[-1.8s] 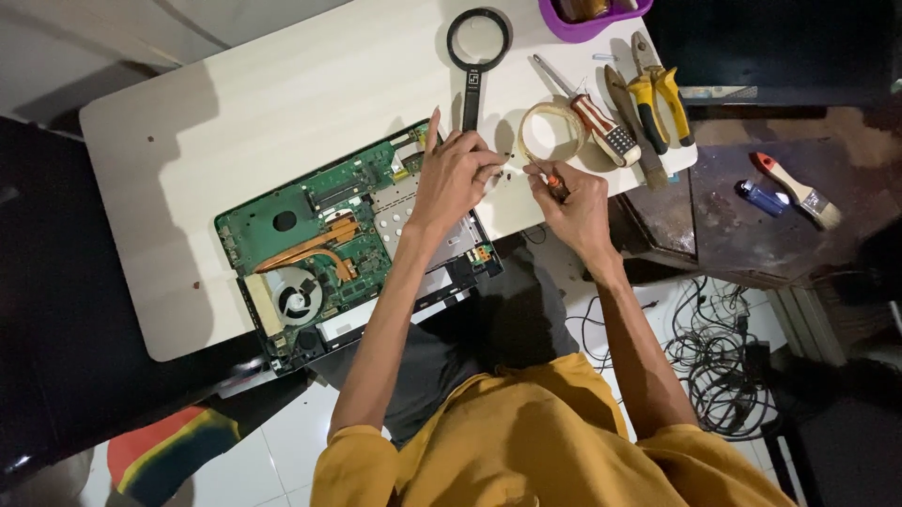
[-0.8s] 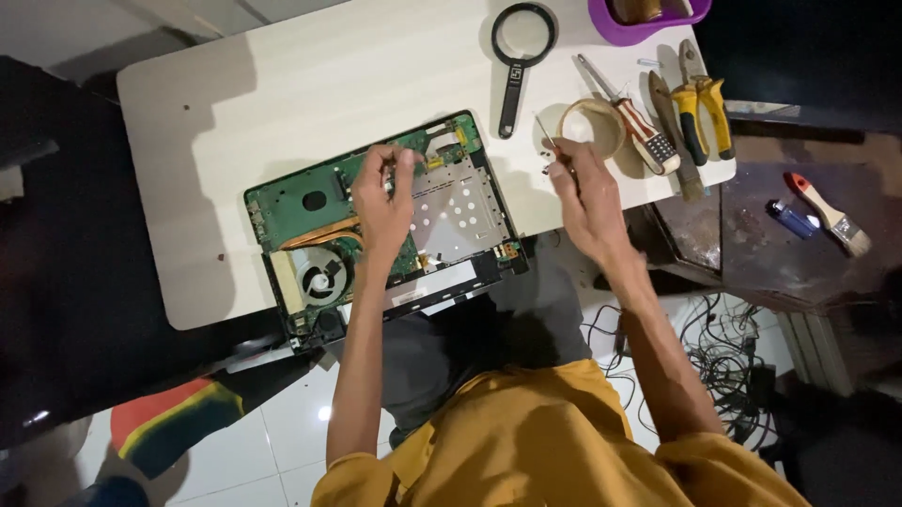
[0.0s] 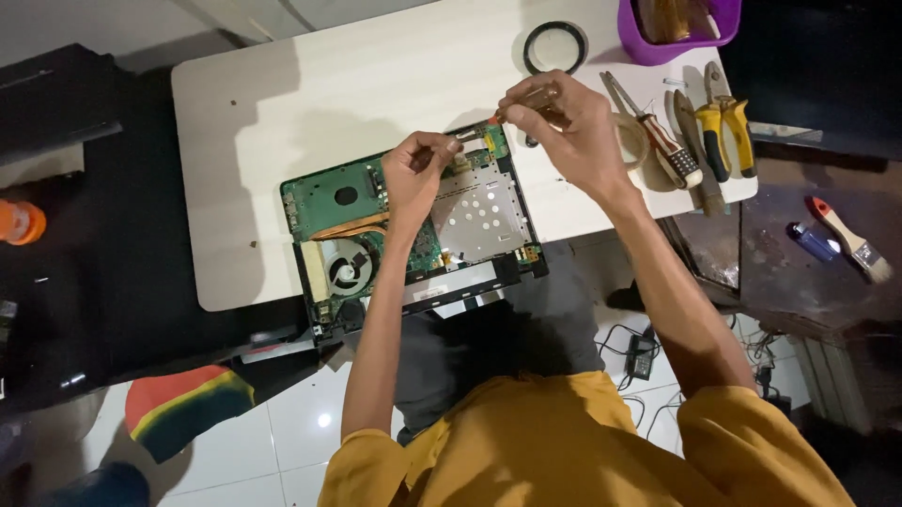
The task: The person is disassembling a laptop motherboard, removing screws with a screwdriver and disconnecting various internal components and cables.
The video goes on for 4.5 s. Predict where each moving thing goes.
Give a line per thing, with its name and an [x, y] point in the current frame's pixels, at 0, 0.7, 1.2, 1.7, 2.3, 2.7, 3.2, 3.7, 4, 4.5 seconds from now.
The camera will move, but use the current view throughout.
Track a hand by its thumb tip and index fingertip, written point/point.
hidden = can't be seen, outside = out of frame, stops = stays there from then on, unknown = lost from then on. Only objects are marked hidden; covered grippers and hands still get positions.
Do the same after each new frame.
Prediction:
small screwdriver with amber handle and red collar: [513, 111] [504, 102] [498, 99] [475, 115] [475, 116] [474, 119] [476, 118] [495, 102] [522, 86] [511, 96]
left hand: [456, 146]/[454, 143] [461, 150]/[457, 149] [467, 157]/[466, 151] [469, 151]/[467, 153] [472, 159]/[471, 158] [468, 157]/[472, 155] [470, 152]/[472, 152] [462, 146]/[463, 143] [449, 146]/[446, 136] [451, 149]/[454, 139]
right hand: [508, 115]/[512, 94] [488, 111]/[501, 75] [489, 110]/[491, 62] [469, 128]/[459, 85] [471, 127]/[456, 77] [474, 130]/[453, 76] [474, 130]/[455, 77] [489, 109]/[489, 57] [520, 82]/[541, 24] [511, 91]/[527, 39]

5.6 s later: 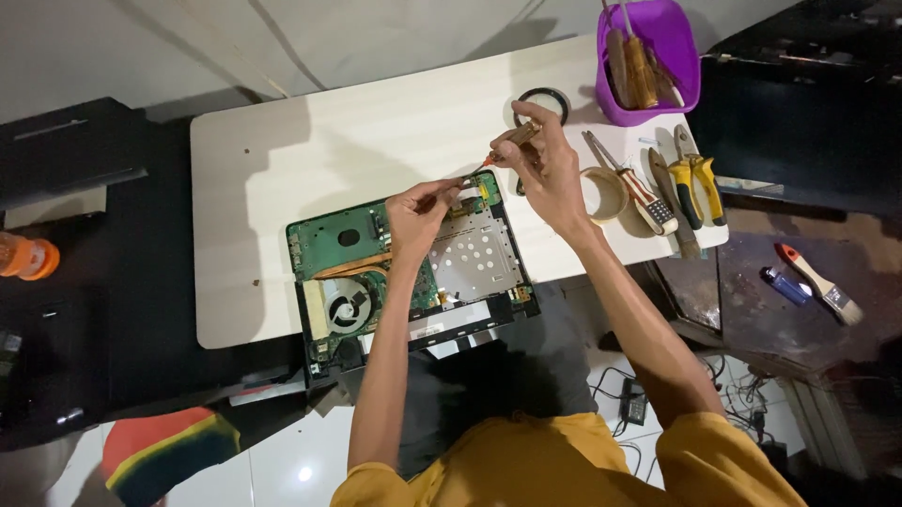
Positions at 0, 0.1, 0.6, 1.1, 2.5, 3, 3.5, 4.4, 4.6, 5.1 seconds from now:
small screwdriver with amber handle and red collar: [505, 146] [504, 147] [504, 148] [503, 148] [496, 153] [489, 157] [476, 169] stops
left hand: [452, 191]/[455, 180] [452, 190]/[456, 180] [452, 188]/[454, 178] [450, 185]/[454, 175] [452, 186]/[459, 182] [463, 200]/[467, 190] [475, 208]/[480, 191] [468, 210]/[480, 192] stops
right hand: [506, 143]/[517, 104] [506, 143]/[517, 104] [506, 146]/[518, 113] [503, 149]/[514, 113] [497, 157]/[506, 119] [482, 165]/[482, 134] [470, 180]/[462, 151] stops

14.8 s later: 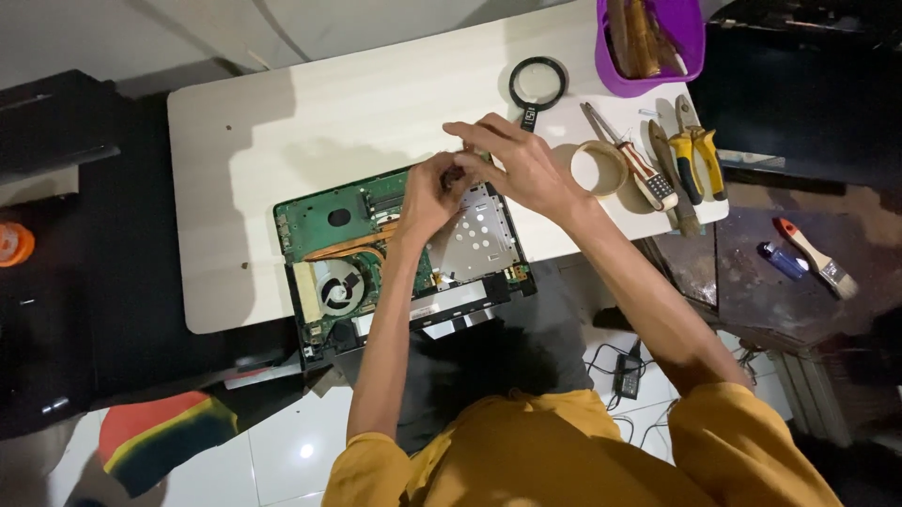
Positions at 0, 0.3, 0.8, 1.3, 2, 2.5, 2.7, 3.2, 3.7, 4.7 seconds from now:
left hand: [468, 179]/[471, 173] [439, 174]/[456, 157] [328, 169]/[317, 148] [464, 187]/[461, 179] [477, 184]/[467, 181] [479, 180]/[470, 181] [477, 181]/[466, 181] [481, 180]/[470, 176] stops
right hand: [459, 159]/[450, 134] [464, 147]/[451, 125] [466, 143]/[463, 127] [472, 146]/[476, 119] [466, 155]/[478, 143] [470, 153]/[490, 158] [461, 155]/[466, 157] [470, 157]/[483, 156] [470, 155]/[477, 155] [510, 149]/[507, 154]

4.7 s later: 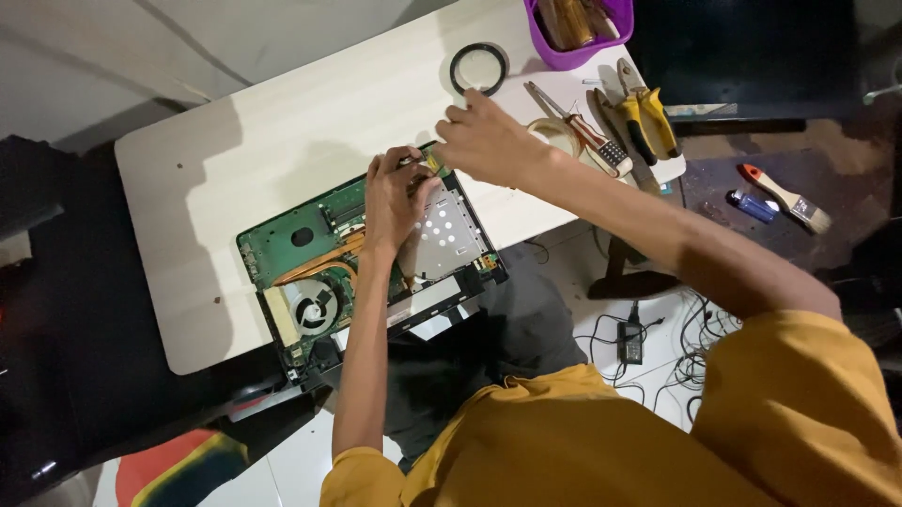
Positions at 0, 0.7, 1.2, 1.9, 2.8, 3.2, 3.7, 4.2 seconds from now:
small screwdriver with amber handle and red collar: [434, 152] [567, 170] [583, 207] [583, 210] [582, 208] [582, 208] [527, 232] [499, 237]
tiny dark screw: hidden [515, 172] [515, 172] [515, 172] [520, 171] [507, 165] [462, 222] [452, 228]
left hand: [438, 182]/[432, 174] [503, 178]/[499, 173] [472, 172]/[474, 166] [480, 178]/[483, 173] [518, 172]/[515, 170] [509, 166]/[503, 170] [463, 224]/[468, 224] [446, 228]/[453, 227]
right hand: [464, 142]/[462, 148] [561, 171]/[555, 159] [575, 205]/[572, 195] [574, 206]/[570, 197] [574, 206]/[570, 197] [574, 207]/[570, 197] [521, 235]/[511, 222] [498, 241]/[487, 232]

